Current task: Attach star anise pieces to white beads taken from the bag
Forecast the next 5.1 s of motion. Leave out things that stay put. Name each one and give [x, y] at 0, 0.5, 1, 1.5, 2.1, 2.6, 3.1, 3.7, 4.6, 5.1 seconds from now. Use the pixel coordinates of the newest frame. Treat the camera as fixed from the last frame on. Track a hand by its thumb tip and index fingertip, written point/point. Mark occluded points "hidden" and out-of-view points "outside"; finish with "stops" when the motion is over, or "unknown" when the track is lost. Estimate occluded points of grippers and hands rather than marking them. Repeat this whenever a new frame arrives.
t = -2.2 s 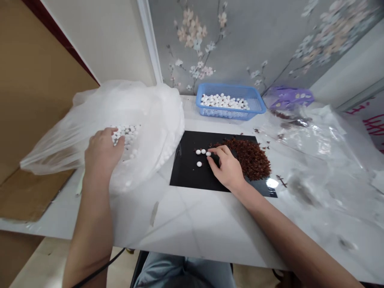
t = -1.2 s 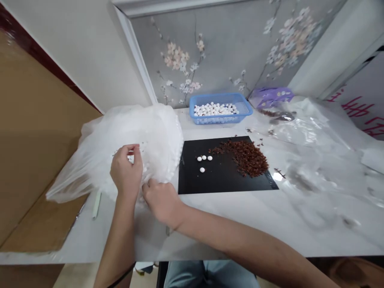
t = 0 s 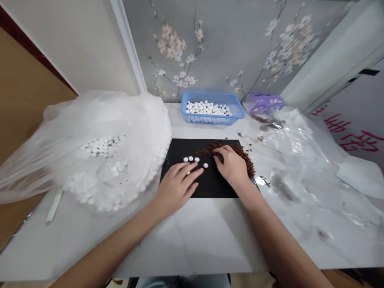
white bead: [206, 166] [202, 165] [198, 164] [195, 163] [194, 165] [193, 165] [192, 165] [198, 164] [195, 162] [195, 162]
left hand: [196, 182]/[204, 172] [208, 166]/[211, 163] [219, 181]/[223, 176] [197, 166]/[194, 162] [194, 165]/[195, 161] [192, 165]/[195, 162] [193, 165]/[195, 162] [199, 167]/[201, 164] [109, 148]/[109, 152] [129, 138]/[123, 126]
right hand: [217, 156]/[214, 153] [219, 153]/[214, 150] [221, 152]/[216, 153] [206, 157]/[204, 158] [202, 162]/[200, 163] [197, 168]/[196, 163] [197, 168]/[194, 165] [216, 154]/[214, 153] [210, 158]/[207, 156] [211, 148]/[207, 150]

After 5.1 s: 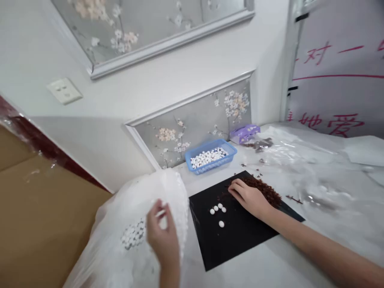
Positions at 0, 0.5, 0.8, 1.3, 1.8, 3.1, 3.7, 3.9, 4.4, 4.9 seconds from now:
white bead: [162, 205] [227, 215] [222, 212] [227, 213] [226, 212] [222, 209] [223, 213] [211, 201] [208, 209] [208, 209]
brown star anise piece: hidden hidden [223, 201] [224, 208] [223, 208] hidden hidden hidden hidden hidden
left hand: [171, 211]/[164, 202] [224, 219]/[219, 209] [222, 214]/[219, 208] [225, 214]/[224, 208] [223, 214]/[223, 208] [220, 212]/[220, 208] [224, 216]/[222, 209] [215, 212]/[210, 199] [151, 227]/[148, 227] [171, 212]/[164, 207]
right hand: [233, 190]/[230, 192] [226, 200]/[226, 199] [227, 202]/[226, 204] [229, 207]/[227, 210] [228, 210]/[226, 211] [226, 215]/[221, 210] [246, 189]/[245, 189] [245, 188]/[245, 192] [242, 194]/[241, 195] [237, 194]/[237, 195]

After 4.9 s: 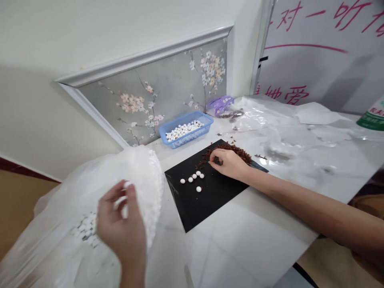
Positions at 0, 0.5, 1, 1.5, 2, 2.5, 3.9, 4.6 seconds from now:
white bead: [127, 185] [196, 188] [194, 188] [197, 187] [202, 188] [201, 188] [199, 189] [197, 186]
brown star anise piece: hidden [201, 168] [201, 173] [198, 183] hidden hidden hidden hidden
left hand: [135, 189]/[126, 185] [198, 190]/[192, 188] [197, 188]/[193, 190] [197, 188]/[196, 188] [202, 190]/[202, 186] [201, 189]/[202, 187] [196, 190]/[198, 191] [195, 187]/[198, 186]
right hand: [212, 162]/[211, 162] [203, 169]/[204, 170] [201, 171]/[204, 175] [198, 180]/[200, 181] [200, 181]/[201, 184] [200, 182]/[201, 186] [199, 193]/[198, 190] [201, 189]/[197, 183]

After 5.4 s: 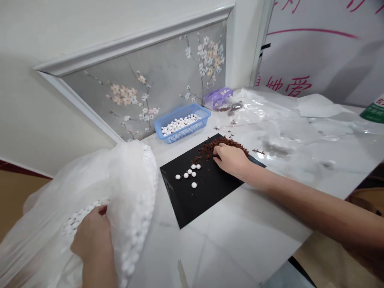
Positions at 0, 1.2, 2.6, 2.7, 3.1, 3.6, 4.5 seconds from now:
brown star anise piece: hidden [192, 184] [191, 192] [191, 192] [191, 192] hidden hidden
left hand: [110, 211]/[110, 211] [187, 187]/[191, 199] [189, 191]/[191, 205] [189, 191]/[190, 205] [188, 190]/[190, 203] [187, 190]/[183, 187] [99, 210]/[98, 219]
right hand: [217, 156]/[217, 156] [193, 182]/[198, 186] [191, 191]/[196, 192] [190, 191]/[196, 193] [193, 174]/[198, 178] [217, 153]/[217, 153] [218, 152]/[217, 154]

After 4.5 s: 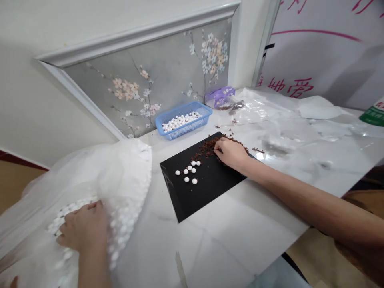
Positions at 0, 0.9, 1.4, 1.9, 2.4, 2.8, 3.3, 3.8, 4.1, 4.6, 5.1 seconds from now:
white bead: hidden [93, 187] [192, 183] [190, 180] [192, 182] [193, 183] [193, 181] [192, 184] [193, 182] [184, 181] [185, 185]
brown star anise piece: hidden hidden [195, 164] [194, 162] [191, 175] [192, 180] hidden hidden hidden hidden hidden
left hand: [98, 203]/[96, 211] [100, 189]/[90, 187] [192, 184]/[192, 182] [190, 182]/[190, 177] [191, 183]/[193, 182] [193, 183]/[195, 184] [190, 183]/[193, 186] [190, 183]/[191, 186] [189, 183]/[191, 182] [185, 186]/[185, 177] [85, 201]/[86, 188]
right hand: [217, 150]/[217, 152] [216, 146]/[214, 148] [197, 166]/[198, 165] [197, 165]/[194, 162] [194, 174]/[194, 175] [196, 178]/[195, 180] [196, 188]/[193, 182] [194, 187]/[192, 185] [196, 187]/[192, 182] [215, 159]/[214, 155] [212, 160]/[207, 160]

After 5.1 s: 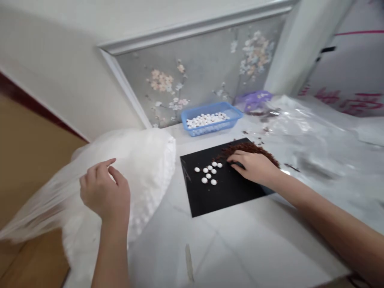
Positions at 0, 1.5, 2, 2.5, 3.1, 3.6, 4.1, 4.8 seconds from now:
white bead: hidden [208, 184] [209, 182] [210, 184] [210, 186] [211, 188] [209, 185] [216, 173]
brown star anise piece: hidden [215, 172] [213, 183] [213, 184] [214, 185] hidden hidden hidden
left hand: [118, 171]/[118, 161] [207, 182]/[208, 180] [209, 183]/[210, 180] [210, 186]/[211, 183] [212, 189]/[211, 186] [212, 191]/[213, 188] [209, 183]/[214, 188] [195, 177]/[201, 177]
right hand: [234, 162]/[229, 161] [221, 176]/[216, 174] [216, 182]/[216, 184] [215, 182]/[218, 186] [215, 184]/[216, 186] [214, 185]/[217, 189] [216, 190]/[215, 184] [221, 177]/[218, 174]

